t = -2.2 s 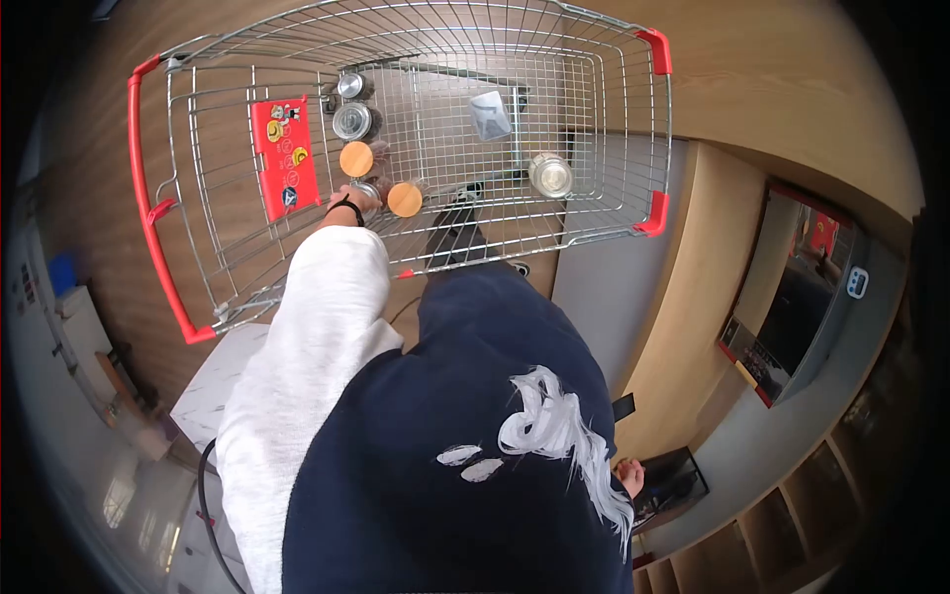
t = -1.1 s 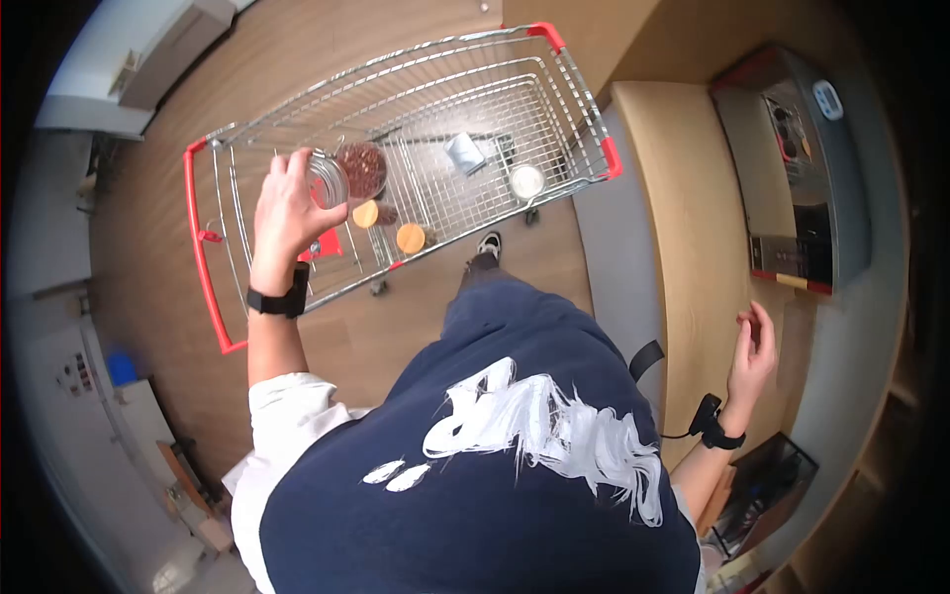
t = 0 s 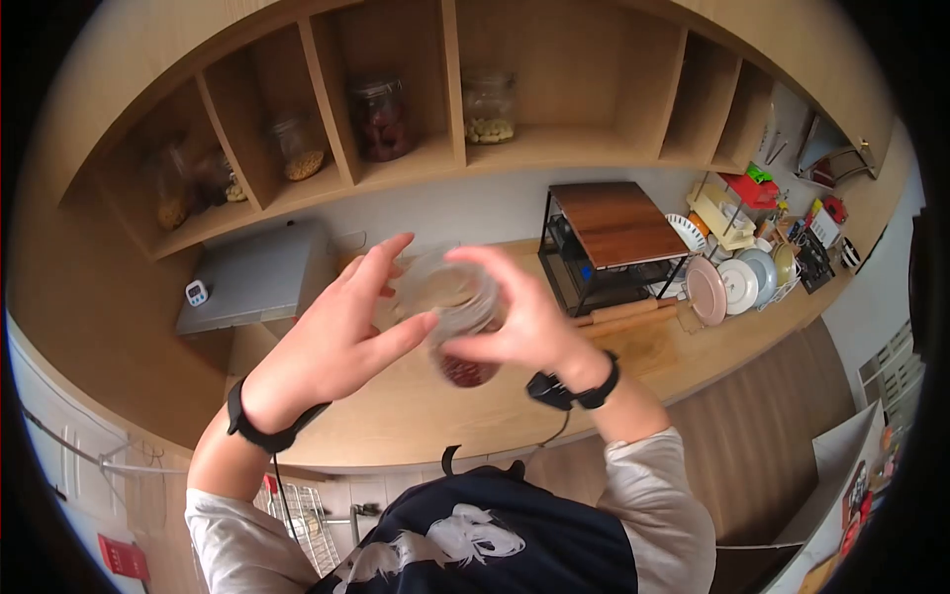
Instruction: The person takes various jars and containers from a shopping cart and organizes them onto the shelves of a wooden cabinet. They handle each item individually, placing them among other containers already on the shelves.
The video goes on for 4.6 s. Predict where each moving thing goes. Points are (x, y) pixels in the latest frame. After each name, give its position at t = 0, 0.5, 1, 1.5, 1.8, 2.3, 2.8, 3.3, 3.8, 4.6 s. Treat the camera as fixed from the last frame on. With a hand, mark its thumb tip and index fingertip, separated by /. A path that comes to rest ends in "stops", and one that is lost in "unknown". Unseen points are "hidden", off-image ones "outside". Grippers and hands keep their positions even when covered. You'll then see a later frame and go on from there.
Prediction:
clip-top glass jar of red beans: (462, 319) (576, 112) (545, 105) hidden hidden hidden hidden hidden (546, 106) (546, 106)
wooden-lid jar of red beans: outside outside outside outside outside outside outside (168, 556) (314, 397) (629, 109)
left hand: (418, 352)/(399, 249) (228, 445)/(219, 416) (210, 479)/(208, 466) (209, 514)/(209, 510) outside outside outside (216, 577)/(192, 558) (324, 442)/(304, 380) (317, 417)/(312, 397)
right hand: (454, 338)/(455, 254) (566, 92)/(593, 69) (531, 81)/(566, 64) (551, 96)/(553, 96) (434, 216)/(433, 187) (312, 416)/(313, 403) (284, 429)/(290, 421) (256, 483)/(250, 476) (358, 449)/(340, 387) (620, 106)/(644, 97)

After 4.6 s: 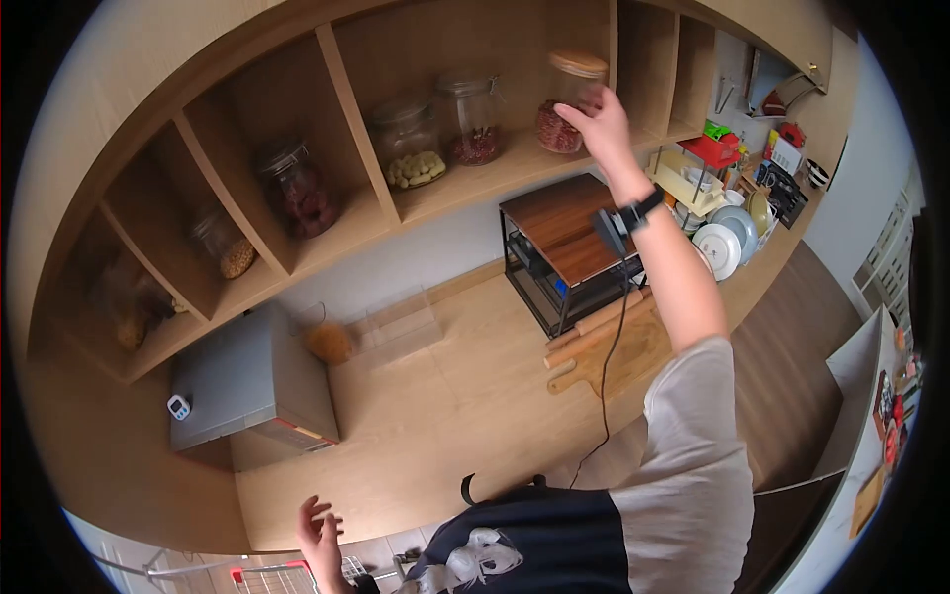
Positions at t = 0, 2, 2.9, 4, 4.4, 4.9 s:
clip-top glass jar of white grains: outside outside outside (320, 552) (239, 549) (381, 564)
left hand: (330, 516)/(318, 498) outside outside outside outside outside
right hand: (558, 107)/(583, 87) (327, 331)/(331, 318) (288, 549)/(285, 545) (328, 550)/(314, 543) (266, 537)/(225, 520) outside/(376, 570)

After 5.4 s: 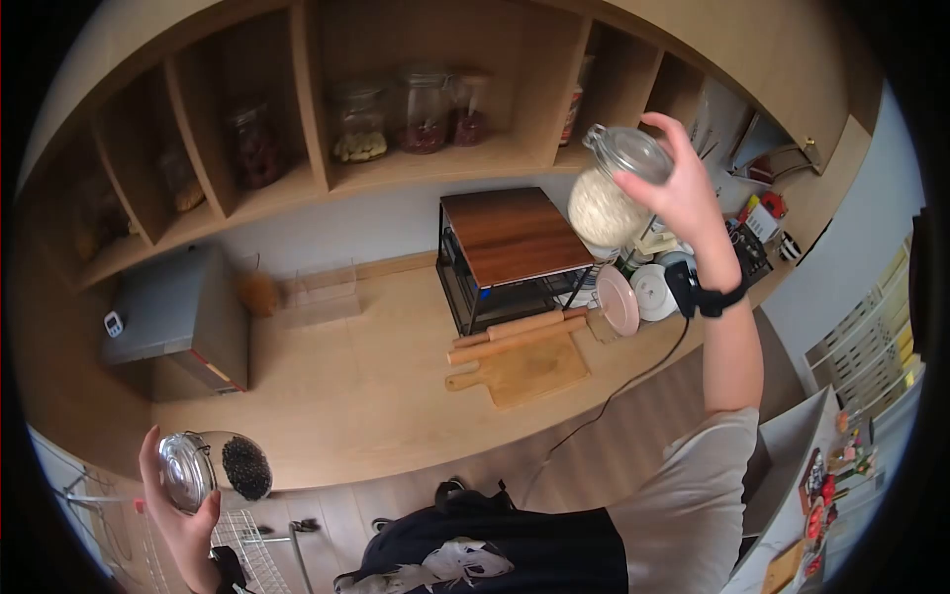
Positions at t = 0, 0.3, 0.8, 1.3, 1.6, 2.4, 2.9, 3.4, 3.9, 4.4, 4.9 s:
clip-top glass jar of black beans: (214, 468) outside outside outside outside (677, 502) (818, 310) (769, 190) hidden hidden hidden
clip-top glass jar of white grains: (617, 187) (763, 214) (699, 176) (701, 180) (688, 172) stops
left hand: outside/(199, 541) outside outside outside outside/(358, 591) (687, 515)/(703, 465) (725, 471)/(732, 426) (660, 518)/(654, 498) (614, 565)/(598, 552) outside unknown
right hand: (745, 247)/(767, 182) (795, 211)/(797, 175) (707, 155)/(727, 137) (702, 191)/(735, 145) (690, 180)/(724, 136) (654, 535)/(672, 464) (812, 347)/(819, 297) (765, 202)/(773, 184) (736, 182)/(739, 173) (818, 220)/(819, 211) (823, 514)/(840, 498)

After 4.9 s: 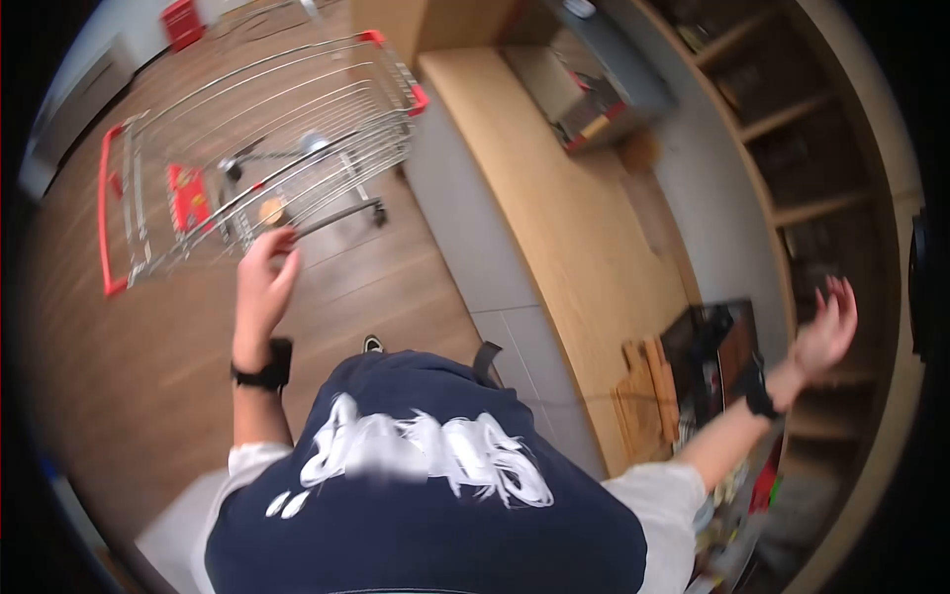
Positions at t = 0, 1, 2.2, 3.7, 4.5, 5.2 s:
small clear plastic lidded box: (313, 146) (313, 146) (307, 139) (589, 379) (649, 291) (681, 194)
small glass jar with steel lid: (230, 168) (230, 168) (235, 169) (593, 197) (633, 231) (611, 207)
left hand: (297, 253)/(294, 232) (173, 110)/(166, 105) (239, 173)/(228, 167) (583, 203)/(609, 167) (627, 239)/(641, 214) (605, 220)/(607, 184)
right hand: (834, 297)/(842, 278) outside (306, 150)/(319, 126) (582, 378)/(617, 400) (647, 285)/(669, 302) (686, 183)/(686, 205)

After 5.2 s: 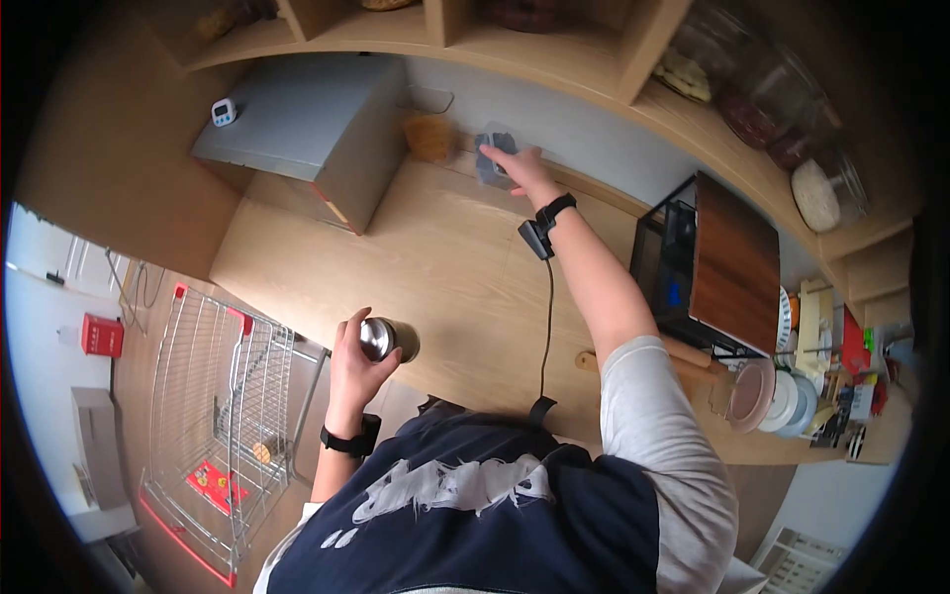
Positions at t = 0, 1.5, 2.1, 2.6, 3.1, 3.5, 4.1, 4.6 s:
small clear plastic lidded box: (497, 156) (572, 195) (578, 200) stops
small glass jar with steel lid: (387, 340) (413, 336) (576, 353) (840, 403) (884, 344) (882, 316) (878, 297) (875, 285)
left hand: (398, 353)/(369, 310) (417, 352)/(395, 304) (562, 376)/(581, 300) (535, 363)/(547, 329) (540, 386)/(542, 364) (567, 383)/(569, 362) (530, 377)/(531, 358) (529, 386)/(531, 367)
right hand: (481, 149)/(520, 153) (573, 211)/(604, 179) (550, 385)/(597, 325) (823, 403)/(846, 389) (877, 338)/(889, 347) (873, 313)/(884, 325) (870, 295)/(878, 309) (870, 295)/(874, 295)

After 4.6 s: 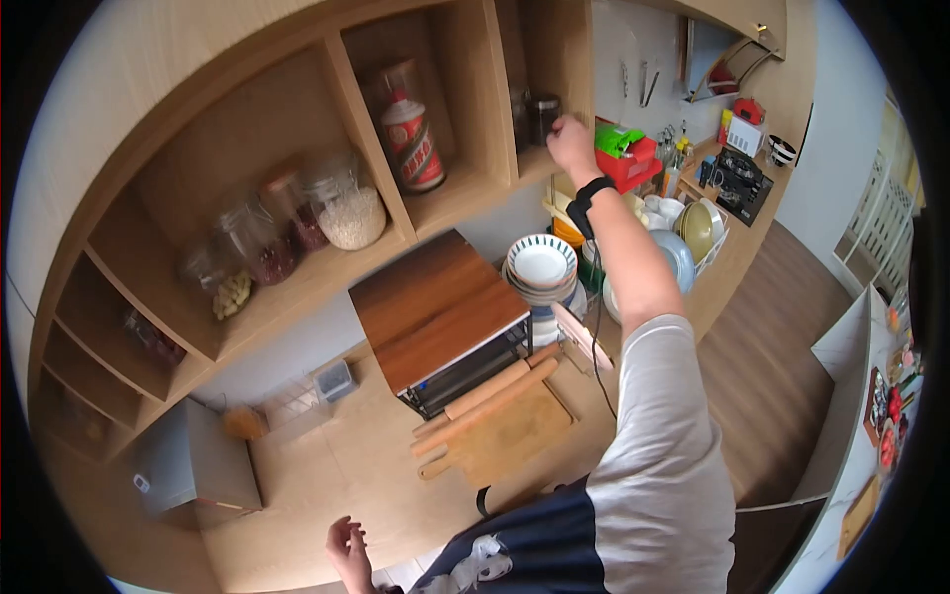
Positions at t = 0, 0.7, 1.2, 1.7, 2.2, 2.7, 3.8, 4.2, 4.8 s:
left hand: (355, 527)/(349, 515) (353, 504)/(360, 522) outside/(356, 592) outside unknown
right hand: (550, 131)/(556, 124) (622, 355)/(621, 364) (462, 476)/(474, 475) outside outside (252, 590)/(253, 587) outside outside outside

